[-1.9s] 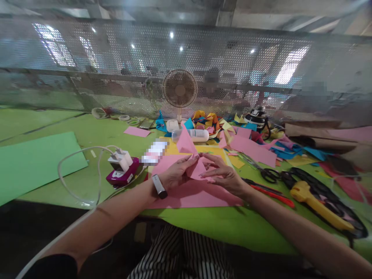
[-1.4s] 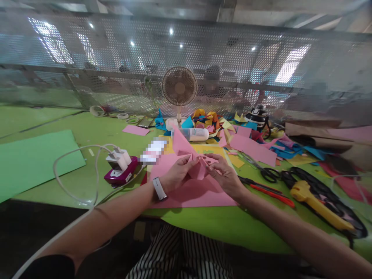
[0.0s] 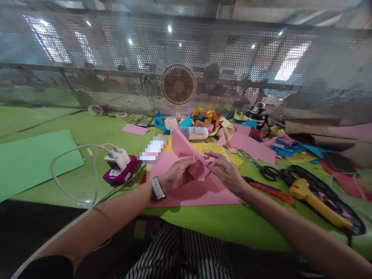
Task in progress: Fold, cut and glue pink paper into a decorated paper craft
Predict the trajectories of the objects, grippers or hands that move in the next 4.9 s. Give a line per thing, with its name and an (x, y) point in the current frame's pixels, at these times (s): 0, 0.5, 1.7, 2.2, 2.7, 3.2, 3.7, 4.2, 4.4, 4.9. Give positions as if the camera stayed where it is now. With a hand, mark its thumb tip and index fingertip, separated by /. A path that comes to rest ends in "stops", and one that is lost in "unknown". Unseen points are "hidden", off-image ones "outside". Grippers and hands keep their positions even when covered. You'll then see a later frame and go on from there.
left hand: (200, 161)/(204, 162) (202, 166)/(206, 163) (202, 163)/(206, 164) (202, 164)/(206, 166) (202, 163)/(205, 169) (202, 162)/(206, 165) (204, 162)/(204, 170) (200, 159)/(205, 163) stops
right hand: (208, 166)/(208, 173) (208, 166)/(209, 172) (207, 167)/(206, 172) (207, 167)/(205, 174) (205, 169)/(205, 174) (208, 165)/(206, 168) (204, 169)/(206, 177) (206, 170)/(201, 179) (204, 171)/(202, 181) (203, 173)/(197, 180)

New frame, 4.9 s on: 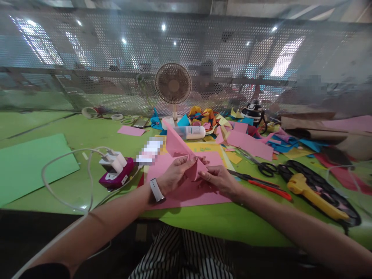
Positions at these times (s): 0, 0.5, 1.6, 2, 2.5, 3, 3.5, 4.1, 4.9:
folded pink paper piece: (184, 153) (184, 152) (190, 154) (198, 150) (204, 140) (205, 155) (200, 150) (202, 161) (201, 161)
left hand: (198, 158)/(202, 163) (198, 158)/(202, 162) (203, 173)/(197, 161) (200, 168)/(194, 155) (198, 157)/(203, 158) (187, 158)/(192, 158) (197, 154)/(202, 156) (196, 158)/(199, 163) (194, 156)/(194, 157)
right hand: (201, 173)/(196, 180) (198, 177)/(198, 184) (204, 171)/(207, 179) (209, 163)/(211, 172) (210, 162)/(207, 171) (221, 149)/(222, 159) (219, 153)/(205, 157) (208, 175)/(195, 172) (207, 181)/(195, 176)

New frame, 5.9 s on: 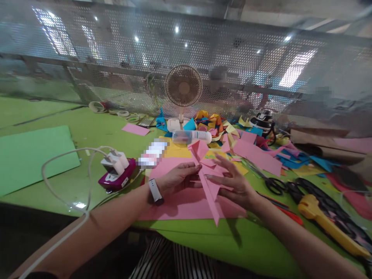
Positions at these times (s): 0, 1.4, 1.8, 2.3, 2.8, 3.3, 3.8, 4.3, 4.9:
folded pink paper piece: (208, 172) (203, 162) (201, 163) (201, 164) (202, 164) (202, 164) (199, 161) (202, 162) (202, 162)
left hand: (202, 167)/(204, 169) (202, 167)/(205, 170) (209, 180)/(211, 176) (212, 179)/(218, 181) (211, 179)/(216, 180) (210, 178)/(213, 182) (205, 171)/(207, 173) (208, 173)/(211, 177) (208, 173)/(207, 174)
right hand: (217, 191)/(208, 178) (212, 182)/(213, 189) (212, 183)/(214, 190) (211, 185)/(214, 192) (210, 186)/(214, 192) (210, 184)/(214, 191) (211, 180)/(214, 184) (214, 176)/(211, 187) (221, 172)/(223, 183)

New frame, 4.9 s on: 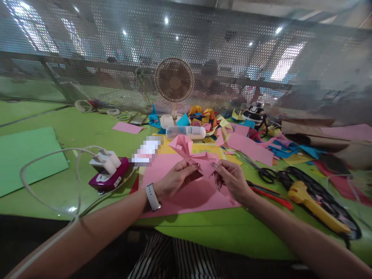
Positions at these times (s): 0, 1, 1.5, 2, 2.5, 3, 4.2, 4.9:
left hand: (201, 167)/(200, 169) (199, 164)/(201, 177) (200, 162)/(204, 176) (200, 162)/(205, 178) (202, 165)/(207, 181) (204, 167)/(209, 185) (191, 156)/(196, 168) (200, 166)/(204, 171)
right hand: (213, 165)/(217, 176) (213, 166)/(210, 169) (211, 167)/(208, 170) (211, 166)/(206, 168) (213, 165)/(208, 168) (214, 166)/(212, 180) (217, 165)/(214, 168) (210, 168)/(210, 177)

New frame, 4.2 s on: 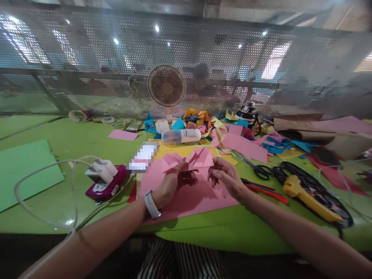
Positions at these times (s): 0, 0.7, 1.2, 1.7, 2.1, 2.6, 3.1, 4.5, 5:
folded pink paper piece: (189, 161) (185, 163) (185, 163) (185, 163) (187, 160) (185, 156) (196, 168) (196, 170) (193, 172)
left hand: (186, 159)/(192, 171) (196, 168)/(200, 173) (195, 166)/(197, 174) (196, 166)/(199, 174) (195, 166)/(198, 173) (188, 165)/(188, 152) (191, 170)/(200, 160) (178, 169)/(175, 171) (173, 176)/(175, 170)
right hand: (212, 167)/(210, 169) (206, 169)/(207, 179) (208, 168)/(205, 178) (208, 165)/(207, 177) (210, 164)/(208, 173) (219, 160)/(213, 162) (205, 194)/(204, 199) (222, 160)/(217, 159) unknown

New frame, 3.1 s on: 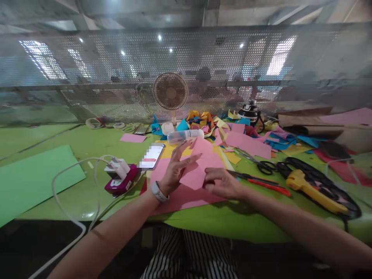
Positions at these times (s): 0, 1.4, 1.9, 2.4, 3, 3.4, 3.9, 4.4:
folded pink paper piece: (199, 163) (199, 166) (197, 167) (196, 167) (196, 167) (191, 170) stops
yellow hot glue gun: (308, 189) (308, 189) (305, 185) (303, 182) (254, 163) (208, 170) (204, 172) (204, 171)
left hand: (194, 165)/(202, 156) (183, 165)/(180, 167) (178, 171)/(180, 167) (177, 172)/(179, 171) (177, 171)/(181, 169) (178, 168)/(178, 170) (178, 166)/(181, 167) (179, 166)/(181, 167)
right hand: (208, 185)/(207, 190) (223, 155)/(219, 155) unknown

